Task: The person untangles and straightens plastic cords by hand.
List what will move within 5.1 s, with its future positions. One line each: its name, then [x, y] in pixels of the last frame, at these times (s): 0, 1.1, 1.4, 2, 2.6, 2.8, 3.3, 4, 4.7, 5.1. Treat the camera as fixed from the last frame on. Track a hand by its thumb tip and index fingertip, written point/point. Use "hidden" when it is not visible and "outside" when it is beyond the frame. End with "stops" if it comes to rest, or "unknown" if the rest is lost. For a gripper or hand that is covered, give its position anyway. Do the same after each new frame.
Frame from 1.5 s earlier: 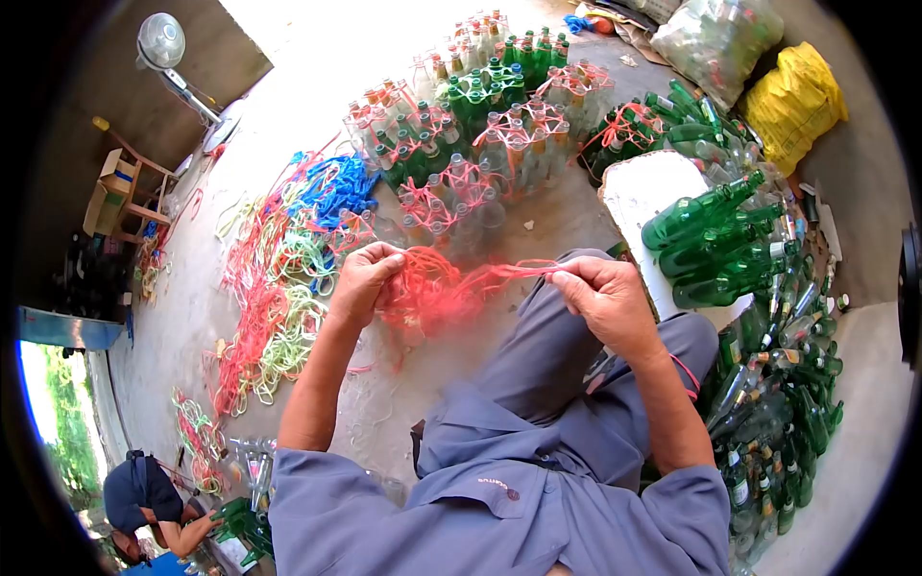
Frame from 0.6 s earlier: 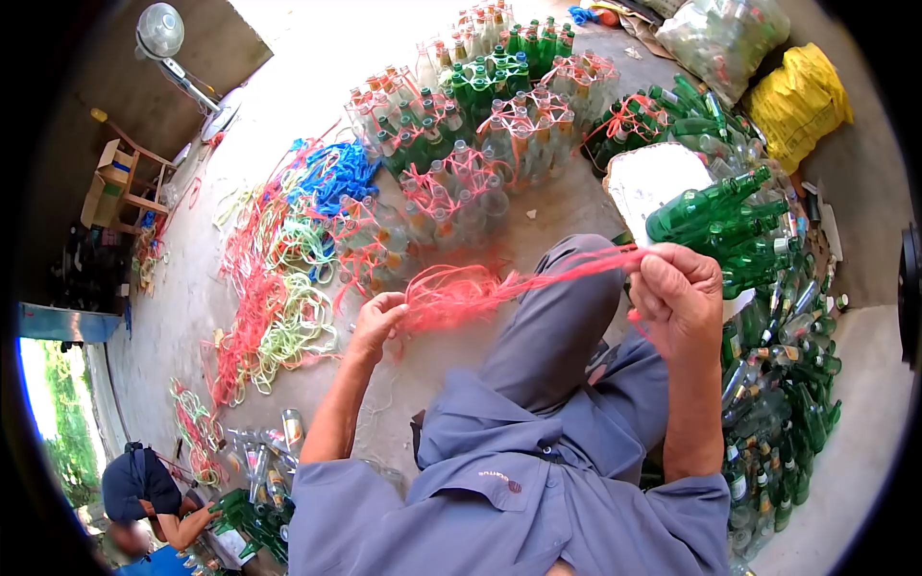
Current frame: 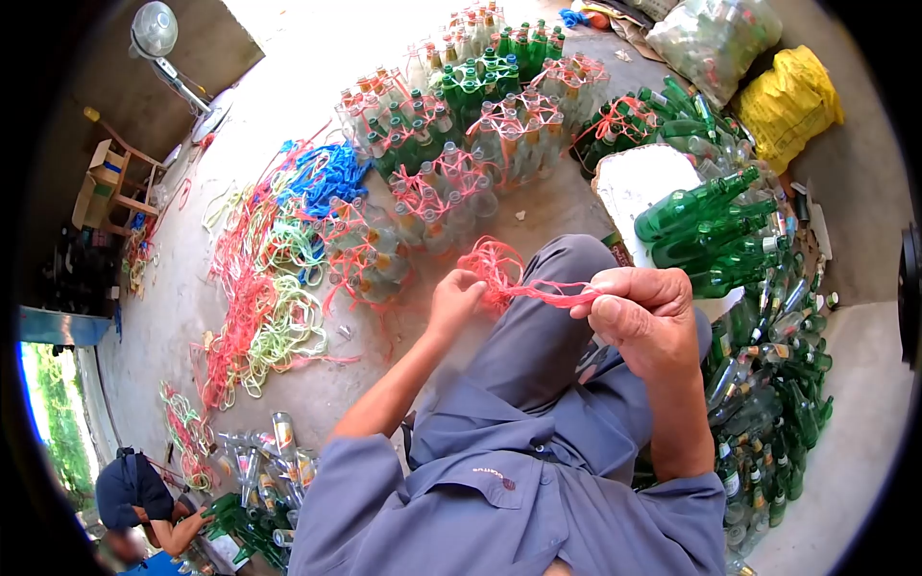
tangled red plastic cord: [494, 274] [469, 284] [472, 292] [483, 299] [469, 289] [463, 284] [484, 270] [499, 267] [457, 283] [439, 294]
left hand: [482, 284]/[479, 278] [434, 291]/[441, 271] [438, 289]/[446, 269] [459, 332]/[462, 317] [425, 292]/[429, 286] [413, 277]/[419, 269] [424, 253]/[413, 232] [503, 295]/[499, 277] [435, 298]/[442, 293] [405, 294]/[417, 287]
right hand: [598, 300]/[581, 299] [683, 236]/[666, 233] [695, 234]/[676, 230] [688, 216]/[669, 213] [629, 237]/[615, 240] [600, 251]/[590, 257] [640, 278]/[623, 275] [639, 276]/[622, 276] [650, 251]/[637, 253] [658, 248]/[646, 249]

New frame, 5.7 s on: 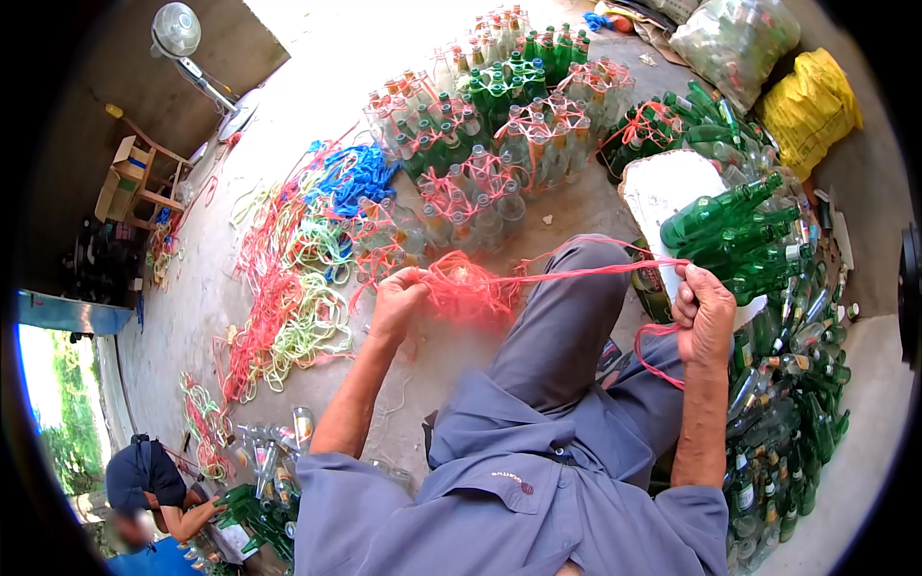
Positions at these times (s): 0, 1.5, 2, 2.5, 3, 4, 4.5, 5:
tangled red plastic cord: [470, 291] [483, 300] [498, 315] [493, 313] [506, 310] [498, 311] [490, 318] [486, 321]
left hand: [426, 286]/[433, 277] [406, 265]/[446, 278] [457, 350]/[458, 343] [454, 294]/[454, 274] [496, 300]/[497, 288] [480, 301]/[480, 294] [466, 309]/[469, 311] [464, 304]/[469, 306]
right hand: [693, 268]/[682, 268] [762, 313]/[753, 315] [765, 344]/[756, 344] [752, 350]/[743, 350] [745, 351]/[737, 351] [736, 353]/[727, 354] [738, 353]/[729, 356] [743, 353]/[735, 354]

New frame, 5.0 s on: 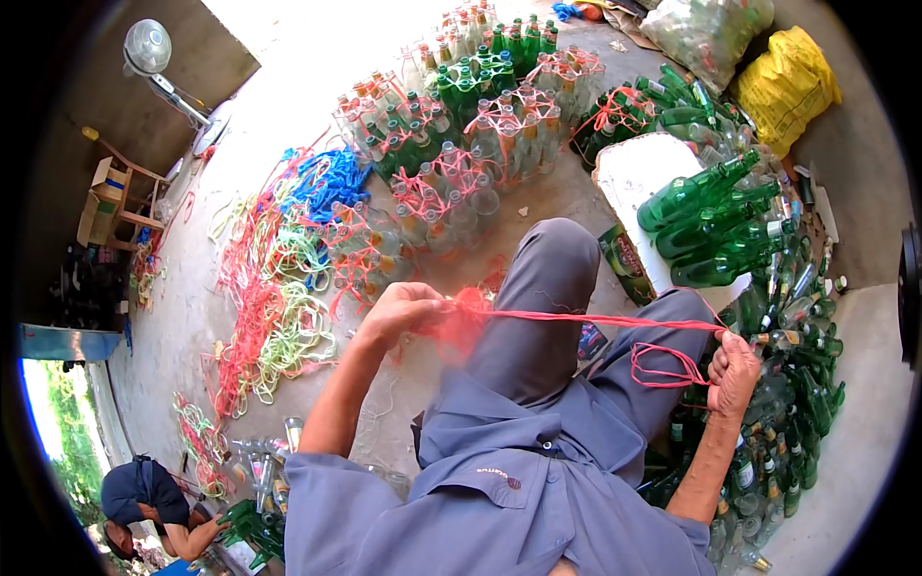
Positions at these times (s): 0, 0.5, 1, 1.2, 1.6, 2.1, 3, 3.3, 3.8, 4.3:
left hand: [440, 302]/[446, 304] [450, 304]/[451, 305] [457, 296]/[463, 300] [458, 295]/[463, 297] [453, 298]/[456, 297] [447, 306]/[452, 308] [439, 308]/[432, 285] [470, 325]/[471, 304] [422, 308]/[426, 296] [402, 307]/[404, 296]
right hand: [730, 332]/[721, 334] [753, 353]/[746, 353] [722, 349]/[731, 342] [673, 322]/[683, 306] [505, 329]/[507, 309] [470, 335]/[481, 326] [489, 319]/[488, 324] [491, 317]/[489, 325] [495, 309]/[487, 313] [515, 303]/[509, 303]

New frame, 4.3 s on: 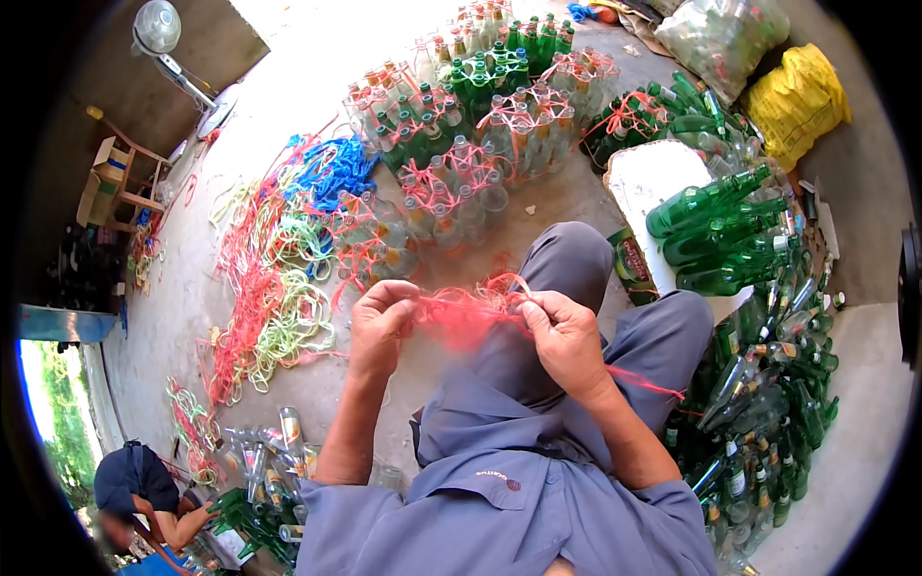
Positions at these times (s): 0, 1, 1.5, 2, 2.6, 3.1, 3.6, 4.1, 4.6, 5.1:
tangled red plastic cord: [465, 315] [460, 319] [469, 317] [473, 318] [476, 323] [470, 315] [480, 317] [476, 315] [477, 320] [484, 319]
left hand: [412, 302]/[415, 290] [413, 303]/[419, 290] [433, 307]/[432, 303] [441, 309]/[443, 304] [460, 318]/[463, 312] [431, 292]/[433, 281] [454, 313]/[459, 288] [449, 291]/[455, 283] [435, 309]/[441, 296] [461, 300]/[459, 301]
right hand: [528, 304]/[522, 302] [542, 307]/[532, 322] [532, 313]/[526, 313] [525, 316]/[519, 320] [493, 324]/[485, 321] [512, 307]/[504, 310] stops

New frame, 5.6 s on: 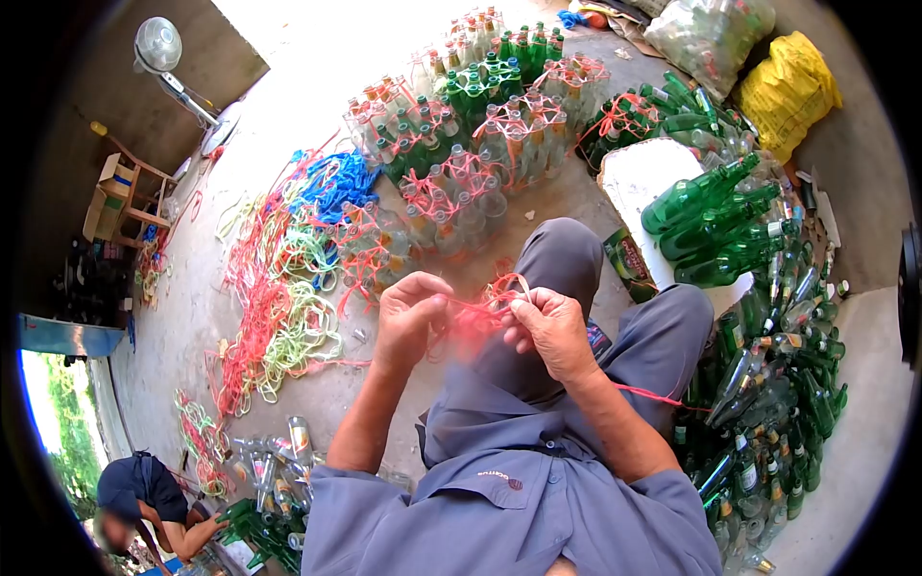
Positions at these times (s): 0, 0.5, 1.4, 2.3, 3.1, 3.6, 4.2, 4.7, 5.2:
tangled red plastic cord: [477, 317] [481, 316] [498, 311] [474, 299] [445, 289] [447, 292] [473, 310] [482, 299] [472, 291]
left hand: [440, 300]/[445, 292] [460, 291]/[466, 296] [494, 305]/[497, 308] [457, 259]/[460, 258] [389, 211]/[404, 224] [440, 231]/[415, 230] [492, 260]/[491, 247] [465, 271]/[471, 269] [468, 249]/[482, 239]
right hand: [517, 301]/[513, 312] [518, 304]/[512, 314] [515, 309]/[512, 319] [511, 302]/[509, 315] [512, 293]/[508, 296] [511, 307]/[509, 288] [498, 277]/[491, 257] [528, 273]/[516, 275] [506, 285]/[496, 281]

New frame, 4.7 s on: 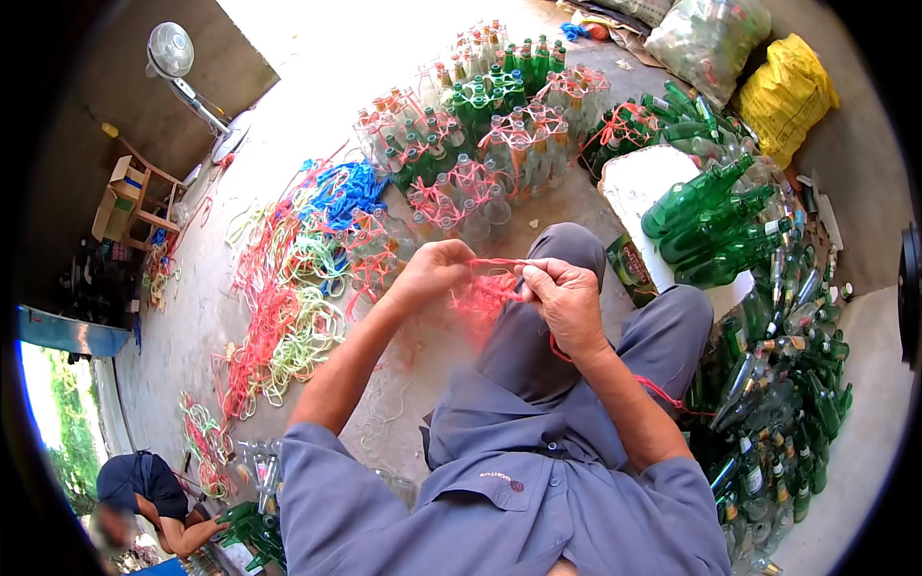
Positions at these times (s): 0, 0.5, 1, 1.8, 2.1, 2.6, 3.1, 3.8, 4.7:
tangled red plastic cord: [486, 295] [476, 286] [479, 288] [474, 290] [475, 289] [468, 288] [487, 298] [503, 278] [502, 290]
left hand: [469, 270]/[475, 268] [471, 246]/[485, 237] [489, 239]/[502, 231] [474, 187]/[481, 205] [467, 163]/[481, 201] [490, 176]/[490, 194] [474, 184]/[481, 207] [525, 218]/[541, 196] [480, 280]/[486, 279]
right hand: [528, 269]/[517, 271] [508, 280]/[499, 277] [496, 290]/[488, 286] [510, 289]/[506, 274] [508, 291]/[501, 283] [504, 293]/[500, 300] [514, 278]/[507, 273] [524, 260]/[518, 267] [558, 253]/[551, 255]

